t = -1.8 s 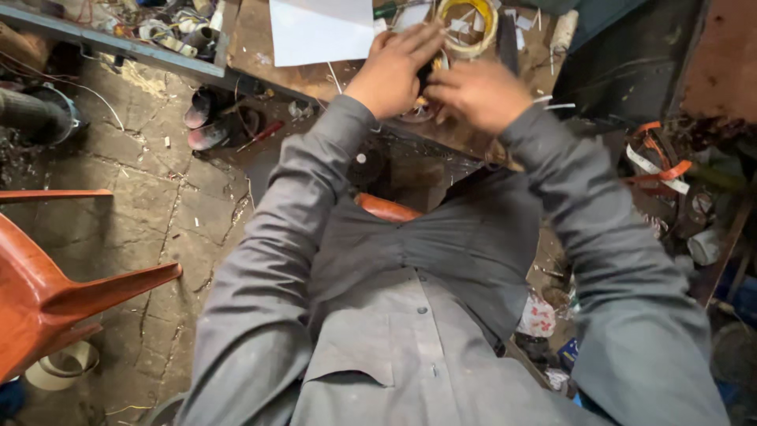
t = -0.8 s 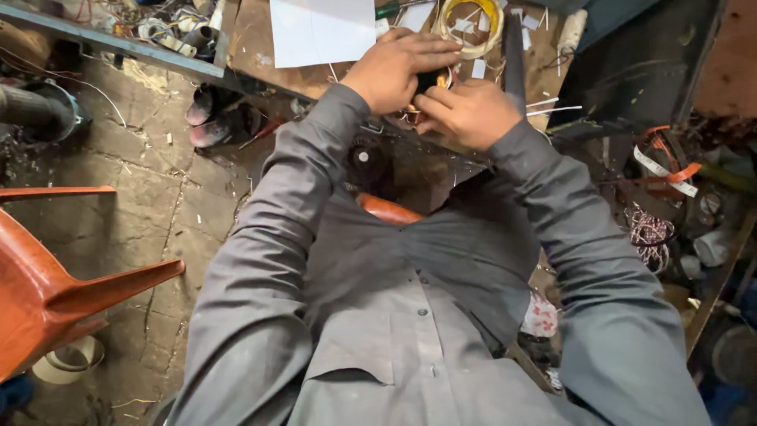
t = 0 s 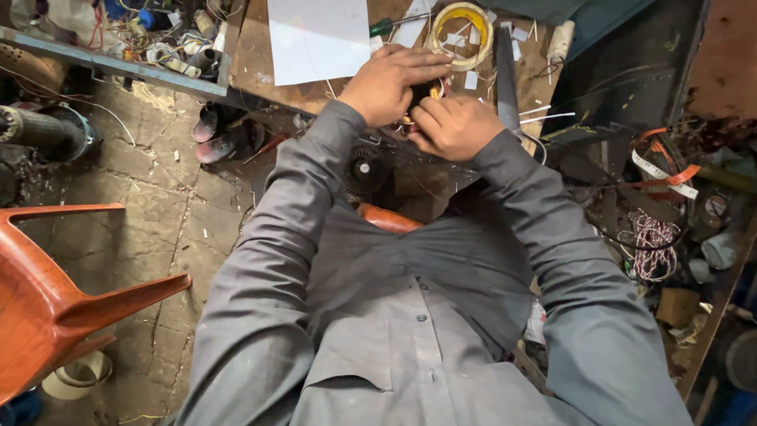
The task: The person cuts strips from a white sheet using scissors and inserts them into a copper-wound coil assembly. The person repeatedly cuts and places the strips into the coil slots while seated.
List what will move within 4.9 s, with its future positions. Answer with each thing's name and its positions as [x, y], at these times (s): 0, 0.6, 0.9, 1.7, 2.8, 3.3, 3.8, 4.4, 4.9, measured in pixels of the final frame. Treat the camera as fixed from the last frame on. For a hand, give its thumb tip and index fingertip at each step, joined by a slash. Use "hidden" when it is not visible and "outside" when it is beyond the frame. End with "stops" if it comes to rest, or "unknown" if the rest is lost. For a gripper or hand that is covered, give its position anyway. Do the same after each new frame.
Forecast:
large metal scissors: [507, 99] [507, 99] [507, 99] [507, 99] [507, 99] [507, 99] [507, 99] [507, 99] [503, 118]
left hand: [403, 88]/[445, 67] [401, 88]/[442, 68] [402, 76]/[439, 42] [396, 122]/[410, 100] [417, 141]/[409, 79] [414, 133]/[423, 95] [411, 125]/[423, 95] [426, 138]/[430, 95] [428, 127]/[424, 83]
right hand: [414, 132]/[420, 113] [405, 134]/[418, 118] [409, 132]/[412, 113] [416, 137]/[422, 101] [429, 140]/[425, 82] [428, 141]/[433, 103] [425, 129]/[431, 100] [435, 116]/[467, 52] [499, 145]/[521, 122]

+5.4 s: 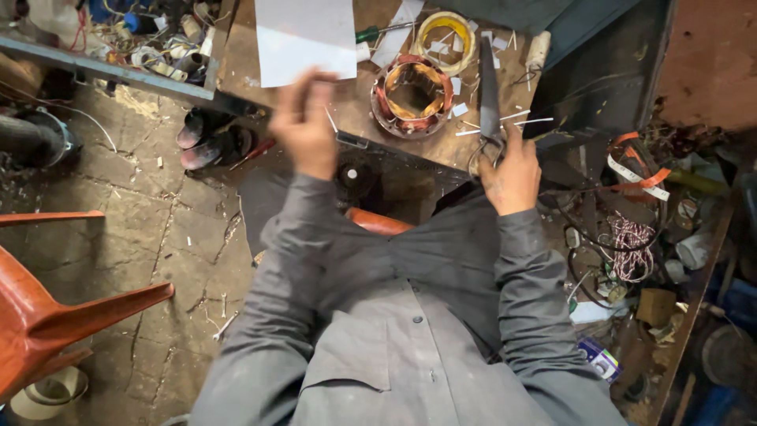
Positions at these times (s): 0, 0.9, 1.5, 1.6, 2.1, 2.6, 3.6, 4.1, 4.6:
large metal scissors: [490, 118] [375, 220] [365, 198] [364, 198] [365, 198] [362, 200] [361, 181] [358, 165] [337, 107]
large white sheet: [306, 35] [299, 33] [341, 69] [335, 72] [331, 70] [343, 67] [354, 80] [363, 67] [337, 32]
long white strip: hidden hidden hidden hidden hidden hidden [333, 129] [339, 130] [324, 84]
left hand: [321, 86]/[314, 67] [277, 86]/[257, 53] [328, 134]/[311, 94] [331, 135]/[311, 93] [333, 137]/[312, 98] [336, 147]/[316, 109] [350, 176]/[334, 139] [333, 106]/[309, 58] [316, 64]/[288, 13]
right hand: [485, 158]/[509, 122] [393, 265]/[366, 234] [357, 235]/[352, 201] [357, 236]/[352, 203] [363, 235]/[354, 205] [358, 230]/[352, 208] [353, 209]/[349, 196] [353, 199]/[346, 169] [333, 142]/[328, 116]

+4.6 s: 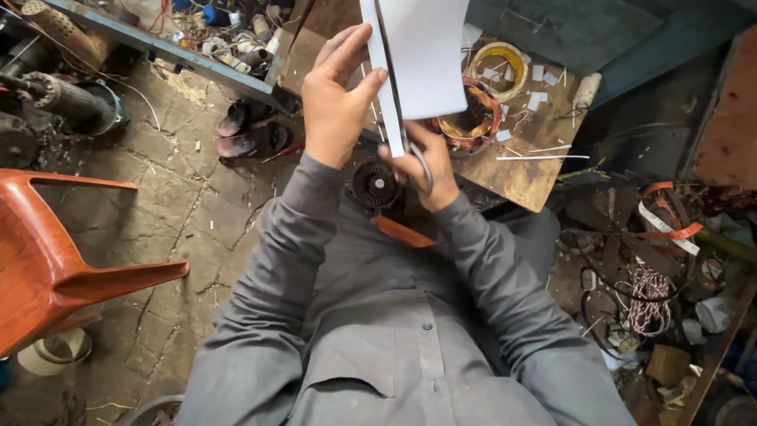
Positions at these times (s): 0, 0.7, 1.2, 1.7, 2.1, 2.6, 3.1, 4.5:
copper-wound stator coil: [471, 116] [471, 116] [471, 116] [471, 116] [471, 116] [471, 116] [471, 116] [480, 99]
large metal scissors: [401, 118] [402, 139] [464, 174] [475, 151] [487, 154] [552, 153] [559, 129] [560, 129]
large white sheet: [421, 50] [436, 36] stops
long white strip: [386, 95] [374, 86] [438, 82] [435, 64] [453, 73] [427, 116] [466, 164] [471, 121]
short white strip offcut: hidden hidden hidden [484, 53] [507, 60] stops
left hand: [382, 75]/[367, 25] [370, 69]/[352, 32] [435, 91]/[441, 72] [429, 68]/[440, 58] [449, 73]/[460, 65] [407, 79]/[407, 74] [445, 164]/[440, 157] [437, 143]/[446, 115]
right hand: [383, 150]/[381, 126] [388, 175]/[382, 161] [440, 214]/[438, 188] [447, 188]/[441, 163] [457, 192]/[453, 169] [521, 185]/[557, 165] [525, 177]/[538, 157] [481, 131]/[482, 117]

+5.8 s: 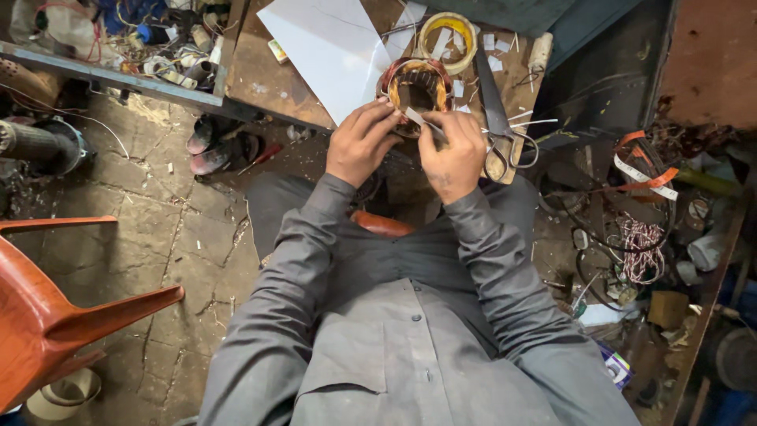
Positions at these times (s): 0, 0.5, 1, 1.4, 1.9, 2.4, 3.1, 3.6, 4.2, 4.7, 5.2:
long white strip: [416, 117] [413, 117] [414, 115] [410, 114] [407, 110] [421, 118] [435, 104] [432, 117] [423, 152] [417, 148] [423, 141]
left hand: [393, 140]/[398, 110] [394, 138]/[397, 111] [393, 139]/[395, 111] [394, 139]/[395, 107] [393, 136]/[393, 97] [396, 134]/[400, 102] [403, 132]/[406, 102] [411, 113]/[407, 101] [395, 120]/[411, 110] stops
right hand: [426, 126]/[429, 118] [422, 125]/[423, 117] [422, 126]/[423, 116] [422, 124]/[423, 116] [415, 120]/[415, 112] [431, 125]/[433, 108] [456, 87]/[449, 81] [451, 106]/[451, 98] [442, 126]/[442, 116] [433, 121]/[441, 111] [462, 82]/[470, 75]

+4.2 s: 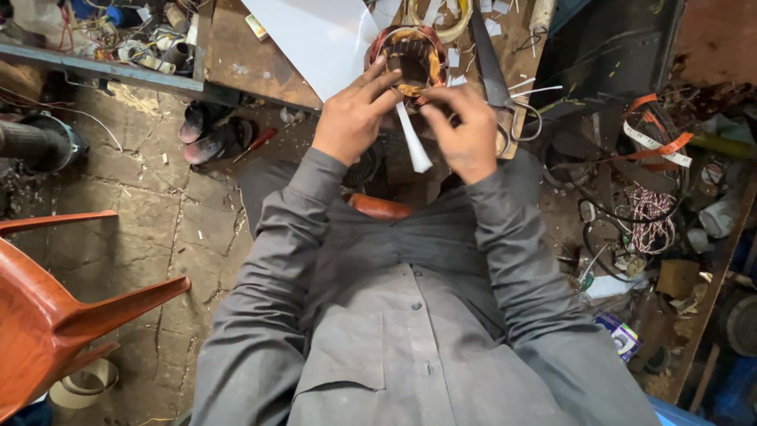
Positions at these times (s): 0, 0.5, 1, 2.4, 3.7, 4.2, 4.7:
copper-wound stator coil: [406, 65] [406, 67] [407, 68] [410, 69] [406, 66] [426, 73] [425, 70]
long white strip: [412, 137] [405, 134] [411, 125] [428, 92] [437, 76] [444, 66] [447, 60]
left hand: [380, 105]/[396, 93] [380, 104]/[392, 96] [384, 103]/[395, 92] [403, 107]/[414, 78] [407, 105]/[409, 77] [432, 36]/[444, 14] [427, 34]/[434, 35]
right hand: [428, 109]/[428, 98] [420, 104]/[427, 93] [448, 60]/[456, 52] [453, 85]/[436, 71] [449, 56]/[451, 52] [452, 55]/[458, 50] [454, 57]/[462, 52]

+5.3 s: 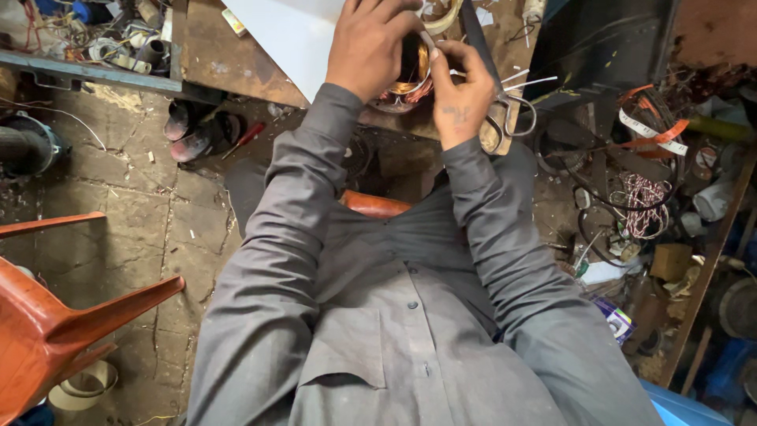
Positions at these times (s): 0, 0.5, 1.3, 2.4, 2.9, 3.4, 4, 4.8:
left hand: [396, 33]/[411, 25] [394, 31]/[412, 18] [400, 88]/[387, 35] [402, 90]/[387, 38] [402, 89]/[387, 38] [400, 91]/[387, 38] [397, 89]/[385, 37] [425, 113]/[396, 70]
right hand: [438, 53]/[444, 46] [435, 50]/[438, 44] [429, 52]/[437, 50] [434, 54]/[438, 44] [429, 54]/[429, 42] [408, 74]/[434, 12] [407, 91]/[415, 30] [433, 100]/[411, 61]

